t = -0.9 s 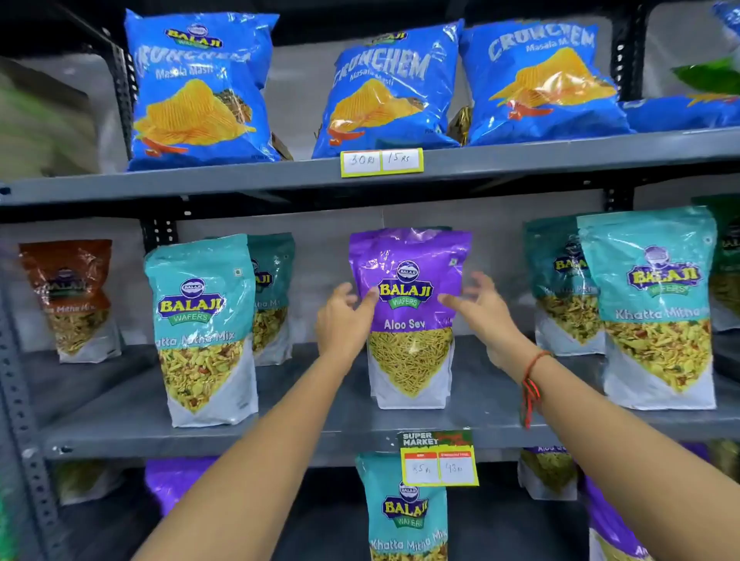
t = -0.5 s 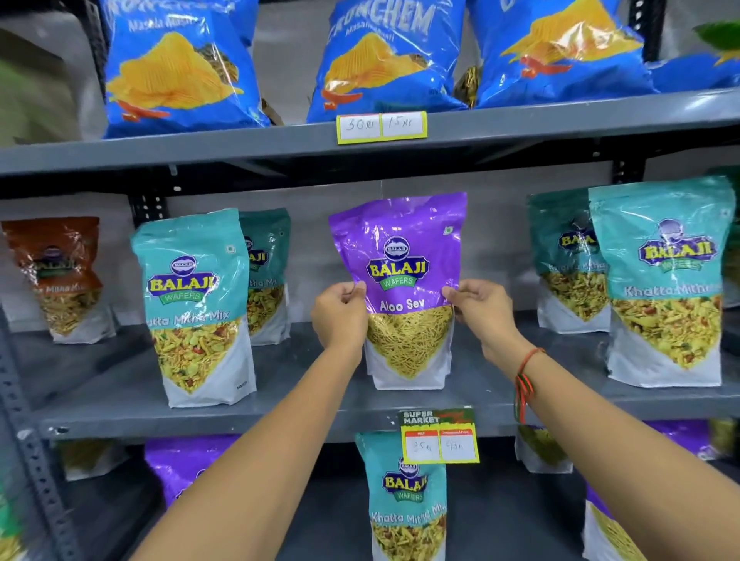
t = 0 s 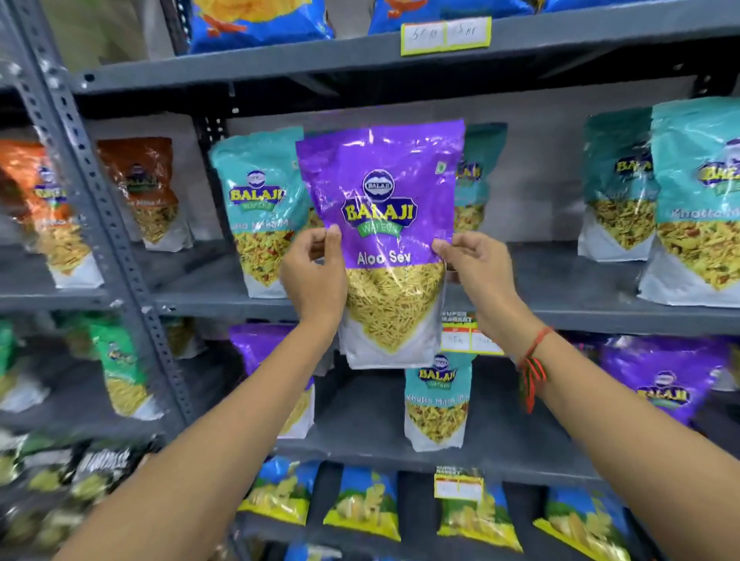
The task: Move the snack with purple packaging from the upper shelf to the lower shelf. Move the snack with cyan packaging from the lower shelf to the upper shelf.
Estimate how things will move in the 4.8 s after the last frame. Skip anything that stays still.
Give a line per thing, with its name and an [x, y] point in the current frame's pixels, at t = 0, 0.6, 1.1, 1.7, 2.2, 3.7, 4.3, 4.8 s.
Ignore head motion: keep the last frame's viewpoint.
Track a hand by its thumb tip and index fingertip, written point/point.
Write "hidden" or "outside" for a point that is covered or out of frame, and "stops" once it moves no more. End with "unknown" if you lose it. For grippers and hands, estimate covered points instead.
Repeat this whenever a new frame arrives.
purple Balaji Aloo Sev pouch: [386, 246] [353, 402] [354, 390] [352, 389] [352, 389] hidden hidden hidden
cyan Balaji Khatta Mitha Mix pouch: [438, 393] [438, 393] [438, 393] [438, 393] [457, 419] [438, 222] [444, 222] [465, 219]
left hand: [332, 227]/[337, 241] [318, 393]/[319, 404] [324, 383]/[327, 392] [417, 384]/[406, 379] [421, 408]/[424, 414] [399, 213]/[386, 208] [427, 288]/[413, 273] [448, 286]/[431, 270]
right hand: [432, 245]/[436, 253] [381, 397]/[394, 413] [381, 390]/[383, 404] [469, 380]/[469, 379] [493, 413]/[489, 420] [465, 238]/[472, 225] [461, 292]/[463, 268] [482, 293]/[482, 270]

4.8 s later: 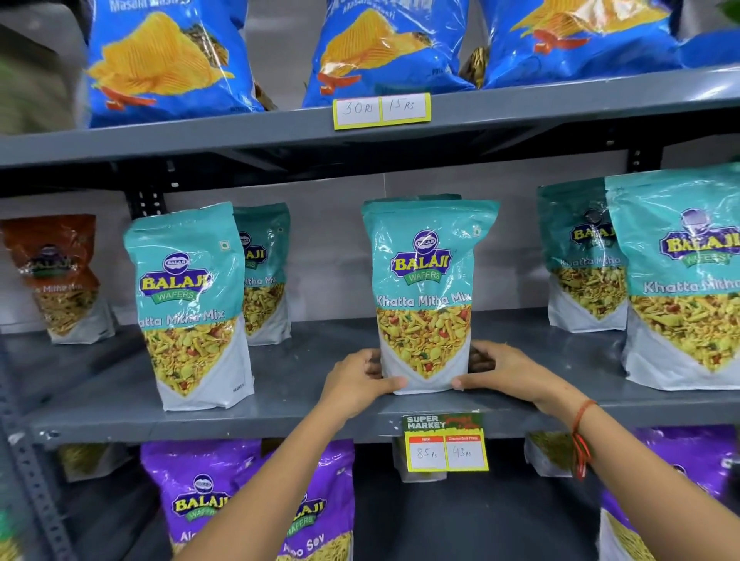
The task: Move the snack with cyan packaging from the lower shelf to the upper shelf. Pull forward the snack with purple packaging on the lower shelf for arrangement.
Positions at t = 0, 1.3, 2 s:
purple Balaji Aloo Sev pouch: hidden [321, 518] [425, 510]
left hand: [411, 385]/[391, 360] outside outside/[398, 544]
right hand: [453, 389]/[450, 358] outside outside/[458, 552]

